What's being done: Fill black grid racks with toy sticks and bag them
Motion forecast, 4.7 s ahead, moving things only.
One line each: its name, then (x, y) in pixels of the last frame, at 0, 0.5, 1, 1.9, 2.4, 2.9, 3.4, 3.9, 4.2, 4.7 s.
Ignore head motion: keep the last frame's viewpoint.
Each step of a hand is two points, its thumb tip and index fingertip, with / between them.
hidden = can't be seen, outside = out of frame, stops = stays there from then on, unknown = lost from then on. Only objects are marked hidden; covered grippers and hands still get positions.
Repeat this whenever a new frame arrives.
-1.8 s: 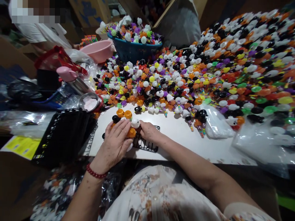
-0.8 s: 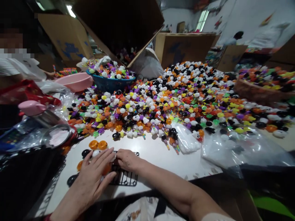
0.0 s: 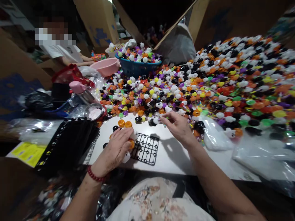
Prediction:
black and red toy stick: (153, 122) hidden hidden (151, 124) (141, 127) (136, 125) (138, 128) (135, 127) (135, 121) (135, 121)
left hand: (129, 143)/(134, 131) (130, 141)/(135, 132) (129, 140)/(134, 127) (132, 141)/(138, 131) (130, 141)/(135, 130) (130, 141)/(136, 129) (134, 137)/(138, 125) (130, 150)/(138, 132) (147, 176)/(154, 163) (160, 153)/(157, 140)
right hand: (163, 118)/(162, 119) (133, 124)/(135, 129) (145, 120)/(145, 123) (145, 133)/(146, 132) (139, 134)/(138, 131) (140, 134)/(136, 131) (140, 134)/(136, 134) (139, 134)/(136, 133) (144, 135)/(142, 129) (192, 126)/(192, 126)

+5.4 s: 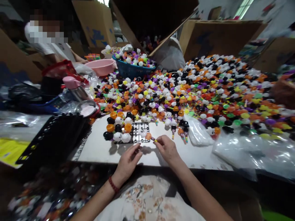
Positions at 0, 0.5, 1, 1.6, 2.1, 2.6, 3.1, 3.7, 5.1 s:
white ghost toy stick with orange collar: (145, 134) (153, 142) (137, 132) (134, 134) (138, 132) stops
black toy stick: hidden hidden hidden hidden hidden hidden (153, 128) hidden (139, 127)
left hand: (141, 153)/(142, 145) (141, 151)/(144, 149) (134, 151)/(137, 143) (133, 152)/(137, 144) (134, 152)/(137, 142) (135, 154)/(138, 147) (134, 141)/(140, 128) (134, 139)/(138, 126) (136, 136)/(140, 133)
right hand: (157, 141)/(158, 144) (144, 147)/(144, 147) (136, 141)/(135, 142) (134, 142)/(134, 141) (152, 137)/(152, 134) (173, 132)/(175, 131) (156, 126)/(157, 126) (133, 124)/(132, 130) (139, 128)/(138, 128)

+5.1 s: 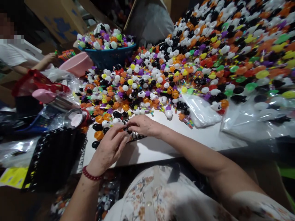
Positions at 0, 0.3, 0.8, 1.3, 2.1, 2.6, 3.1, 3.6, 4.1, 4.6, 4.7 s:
white ghost toy stick with purple collar: (169, 113) (169, 113) (166, 113) (143, 107) (132, 120) (129, 125) stops
left hand: (126, 139)/(130, 135) (126, 137)/(128, 133) (128, 137)/(127, 134) (126, 137)/(127, 135) (125, 137)/(127, 135) (125, 137)/(128, 133) (123, 132)/(126, 129) (127, 129)/(127, 128) (130, 135)/(133, 133) (124, 128)/(124, 130) (124, 129)/(124, 130)
right hand: (130, 128)/(128, 128) (125, 127)/(120, 122) (169, 106)/(166, 106) (149, 116)/(147, 119) (131, 131)/(131, 130) stops

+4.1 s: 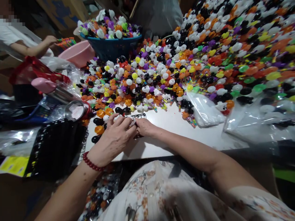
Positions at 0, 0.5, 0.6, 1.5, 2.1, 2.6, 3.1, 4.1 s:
white ghost toy stick with purple collar: (132, 121) (133, 120) (133, 120) (128, 126) (130, 127) (127, 126) (124, 125) (124, 125)
toy stick with orange collar: hidden hidden hidden (187, 116) (187, 116) (186, 115) (176, 120) (190, 94)
left hand: (133, 131)/(136, 129) (127, 123)/(127, 125) (127, 124)/(127, 125) (121, 128)/(126, 123) (128, 131)/(132, 129) (129, 128)/(132, 127) (140, 152)/(149, 142) (167, 137)/(166, 143)
right hand: (134, 129)/(131, 125) (134, 127)/(132, 126) (134, 128)/(132, 125) (134, 131)/(129, 130) (134, 131)/(132, 128) (191, 119)/(192, 117) (180, 122)/(183, 124) (189, 98)/(187, 99)

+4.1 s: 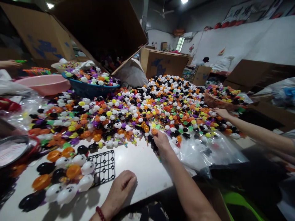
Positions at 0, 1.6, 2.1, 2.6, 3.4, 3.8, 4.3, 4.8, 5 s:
toy stick with orange collar: (154, 132) (149, 101) (148, 102) (144, 107) (137, 158) (133, 174) (133, 177) (133, 177) (133, 179)
white ghost head: hidden hidden hidden (140, 112) (124, 168) (124, 180) (125, 181) (127, 180) (127, 181)
right hand: (154, 135)/(153, 136) (148, 105)/(147, 105) (141, 104)/(143, 103) (141, 111)/(140, 110) (138, 163)/(135, 161) (137, 172)/(134, 170) (137, 174)/(134, 174) (137, 175)/(133, 174) (134, 179)/(132, 177)

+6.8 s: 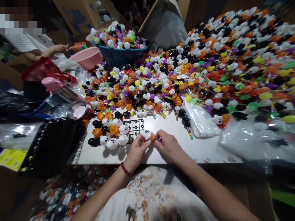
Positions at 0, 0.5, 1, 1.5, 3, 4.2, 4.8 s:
toy stick with orange collar: (153, 137) (143, 126) (136, 121) (136, 123) hidden hidden hidden
white ghost head: (146, 134) (142, 120) (134, 116) (129, 124) hidden hidden hidden
black and green toy stick: hidden hidden hidden hidden hidden (140, 122) (133, 125)
left hand: (152, 141)/(150, 135) (121, 138)/(126, 127) (113, 131)/(118, 122) (103, 126)/(108, 116) (121, 132)/(127, 122) (123, 128)/(127, 124) (123, 129)/(126, 124)
right hand: (156, 141)/(155, 139) (140, 130)/(141, 128) (137, 127)/(137, 127) (141, 123)/(141, 125) (136, 125)/(134, 124) (146, 128)/(146, 130) (142, 126)/(141, 125)

